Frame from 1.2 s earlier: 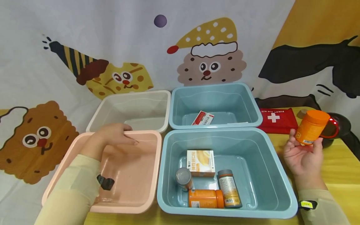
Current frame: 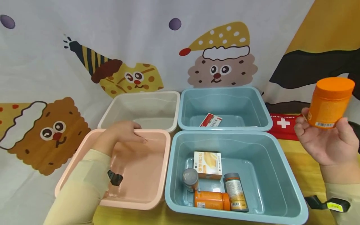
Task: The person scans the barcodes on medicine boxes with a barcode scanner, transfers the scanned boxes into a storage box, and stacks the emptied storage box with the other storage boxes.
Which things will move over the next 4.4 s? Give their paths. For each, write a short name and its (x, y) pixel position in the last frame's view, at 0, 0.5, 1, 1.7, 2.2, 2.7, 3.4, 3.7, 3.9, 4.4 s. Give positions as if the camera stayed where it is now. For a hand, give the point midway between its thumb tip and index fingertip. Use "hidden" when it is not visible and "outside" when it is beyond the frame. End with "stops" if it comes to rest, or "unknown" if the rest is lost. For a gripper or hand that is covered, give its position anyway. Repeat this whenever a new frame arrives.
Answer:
orange pill bottle: (330, 103) (289, 68) (219, 78) (179, 98) (175, 109) (171, 113) (148, 127) stops
right hand: (323, 108) (291, 74) (231, 84) (191, 96) (177, 102) (170, 108) (180, 117) (188, 129) (193, 141) (193, 176)

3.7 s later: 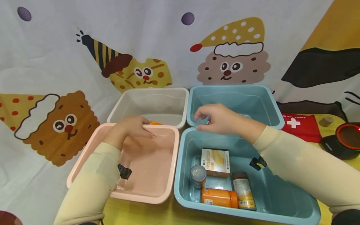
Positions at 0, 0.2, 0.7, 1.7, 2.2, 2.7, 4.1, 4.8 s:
gray-capped medicine bottle: (198, 177) (198, 177) (198, 177) (199, 176) (198, 170) (204, 155) hidden hidden
right hand: (198, 126) (203, 138) (202, 173) (197, 178) (200, 169) (211, 152) unknown

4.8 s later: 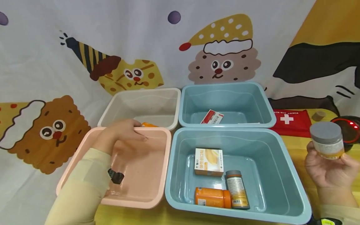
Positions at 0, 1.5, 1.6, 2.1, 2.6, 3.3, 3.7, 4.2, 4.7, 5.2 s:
gray-capped medicine bottle: hidden (344, 144) (344, 144) (345, 144) (339, 139) (346, 138) (317, 136) (311, 136) (306, 135) (333, 135)

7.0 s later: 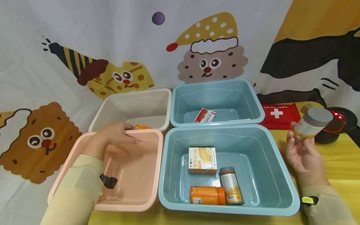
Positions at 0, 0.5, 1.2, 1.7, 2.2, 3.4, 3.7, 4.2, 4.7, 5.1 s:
gray-capped medicine bottle: (311, 124) (313, 126) (313, 123) (323, 123) (315, 122) (299, 90) (269, 78) (204, 82) (165, 88) (147, 92)
right hand: (308, 128) (307, 130) (312, 129) (317, 130) (312, 130) (290, 94) (262, 84) (210, 87) (176, 91) (159, 94)

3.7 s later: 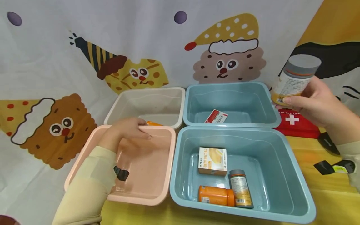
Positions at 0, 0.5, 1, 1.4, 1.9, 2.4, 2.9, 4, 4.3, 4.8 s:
gray-capped medicine bottle: (294, 81) (231, 81) (192, 84) (173, 88) (165, 89) (165, 118) stops
right hand: (282, 88) (227, 88) (193, 89) (175, 92) (167, 93) (168, 89) (185, 95) (204, 151) (203, 158) (206, 162)

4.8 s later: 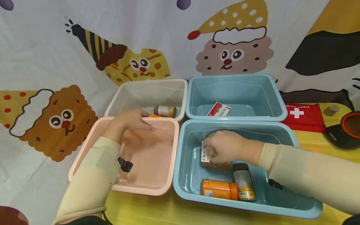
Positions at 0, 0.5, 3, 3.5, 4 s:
white and orange bandage box: (215, 155) (215, 156) (339, 139) (339, 140) hidden
right hand: (208, 156) (207, 157) (347, 134) (347, 134) unknown

